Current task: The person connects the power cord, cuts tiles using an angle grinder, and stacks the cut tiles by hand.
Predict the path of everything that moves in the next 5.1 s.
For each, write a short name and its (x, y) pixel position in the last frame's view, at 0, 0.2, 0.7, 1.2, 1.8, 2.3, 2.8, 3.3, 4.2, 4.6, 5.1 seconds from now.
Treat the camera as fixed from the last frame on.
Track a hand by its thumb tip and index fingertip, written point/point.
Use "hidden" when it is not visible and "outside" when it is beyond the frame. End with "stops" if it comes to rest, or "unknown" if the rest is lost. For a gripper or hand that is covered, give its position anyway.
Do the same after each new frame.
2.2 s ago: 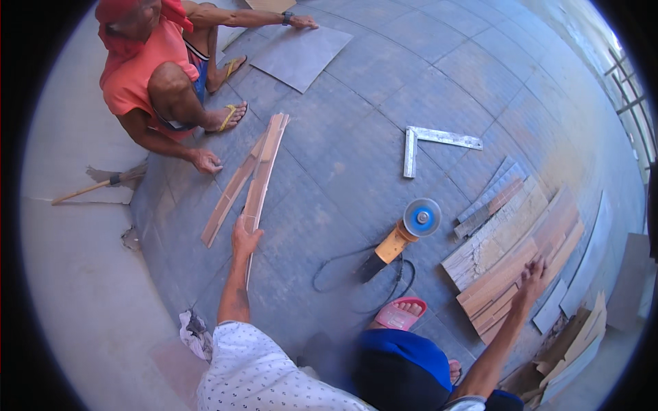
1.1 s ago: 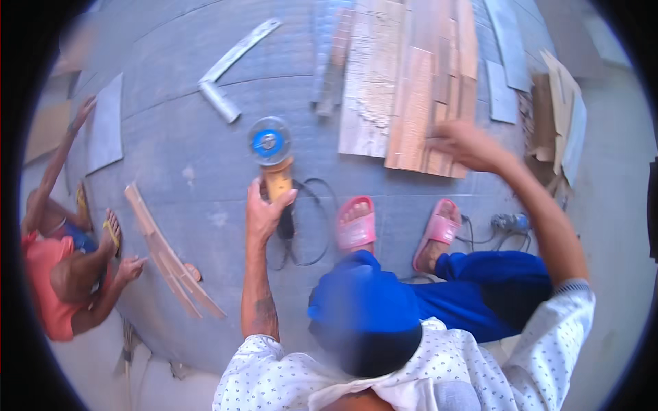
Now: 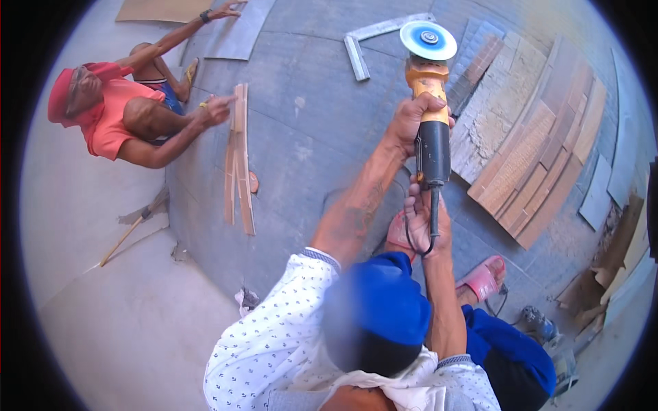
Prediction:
yellow and black angle grinder: (430, 108) (427, 135) (424, 195) (428, 196) (433, 176) (440, 157) (457, 177) (390, 158) (370, 151) stops
brown wood-pattern tile: (545, 149) (545, 149) (534, 169) (532, 162) (541, 140) (541, 140) (541, 140) (541, 140) (541, 140) (541, 140) (542, 155)
left hand: (433, 94)/(443, 102) (444, 137)/(443, 137) (440, 202)/(421, 184) (444, 202)/(422, 180) (448, 181)/(441, 164) (451, 160)/(449, 148) (455, 192)/(452, 160) (393, 170)/(390, 146) (335, 273)/(325, 252) (255, 326)/(261, 319) (184, 233)/(175, 198)
right hand: (432, 190)/(423, 172) (484, 204)/(476, 198) (507, 208)/(498, 204) (507, 207)/(497, 201) (487, 202)/(472, 197) (427, 196)/(386, 196) (409, 192)/(414, 184) (409, 214)/(426, 201) (529, 257)/(535, 251) (549, 341)/(547, 337) (497, 218)/(487, 217)

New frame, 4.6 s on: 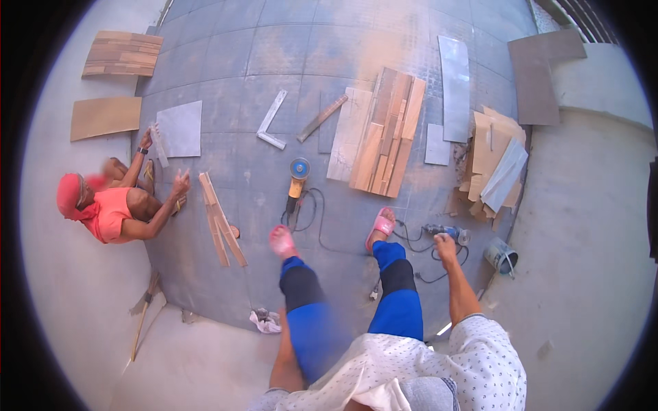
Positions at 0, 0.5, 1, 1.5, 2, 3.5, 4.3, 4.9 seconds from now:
brown wood-pattern tile: (389, 132) (392, 143) (394, 131) (410, 51) (162, 31) (110, 108) (101, 111) (101, 111)
left hand: (284, 291)/(284, 289) (241, 255)/(228, 244) (256, 242)/(237, 229) (208, 181)/(203, 177) (106, 68)/(128, 62) (100, 135)/(103, 134) (133, 94)/(139, 92) outside
right hand: (435, 233)/(436, 233) (377, 189)/(373, 190) (385, 177)/(381, 177) (391, 29)/(388, 31) (136, 25)/(142, 27) (93, 98)/(99, 99) (107, 45)/(98, 45) (111, 41)/(101, 45)

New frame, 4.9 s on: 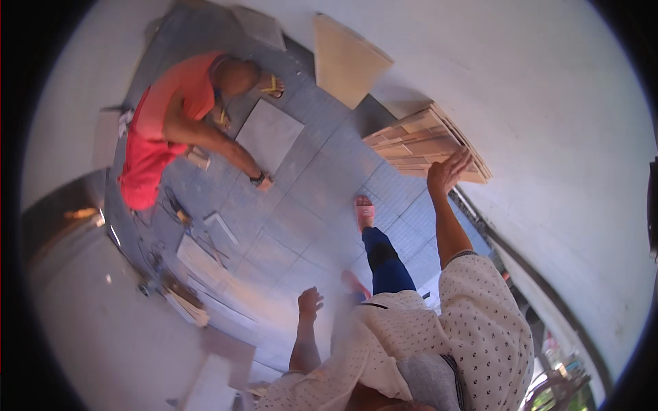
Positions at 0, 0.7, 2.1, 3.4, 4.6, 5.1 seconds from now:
brown wood-pattern tile: (424, 146) (407, 167) (151, 302) (118, 294) (175, 278) (199, 250)
left hand: (315, 284)/(316, 284) (327, 291)/(331, 290) (170, 287)/(178, 288) (130, 301)/(138, 307) (175, 298)/(179, 292) (200, 259)/(203, 255)
right hand: (442, 162)/(464, 145) (411, 191)/(411, 180) (121, 304)/(121, 297) (102, 301)/(101, 298) (162, 294)/(164, 290) (187, 268)/(189, 267)

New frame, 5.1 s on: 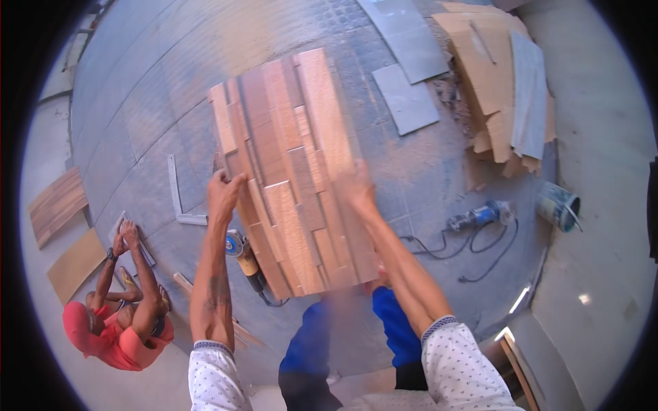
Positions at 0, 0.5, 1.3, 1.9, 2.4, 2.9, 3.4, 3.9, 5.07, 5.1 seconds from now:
yellow and black angle grinder: (248, 264) (248, 264) (248, 264) (242, 253) (202, 211) (226, 170) (220, 116) (229, 107) stops
brown wood-pattern tile: (293, 175) (318, 138) stops
left hand: (244, 170)/(237, 173) (268, 125)/(259, 130) (227, 252)/(212, 253) (258, 258)/(251, 254) (207, 204)/(223, 194) (241, 165)/(242, 165) (231, 113)/(219, 107) (236, 107)/(225, 101) (240, 98)/(224, 98) (241, 98)/(225, 98)
right hand: (340, 167)/(351, 159) (357, 122)/(368, 113) (344, 151)/(350, 115) (274, 219)/(279, 200) (245, 238)/(231, 244) (265, 198)/(256, 187) (232, 161)/(240, 111) (239, 151)/(242, 112) (238, 146)/(242, 116) (238, 146)/(242, 116)

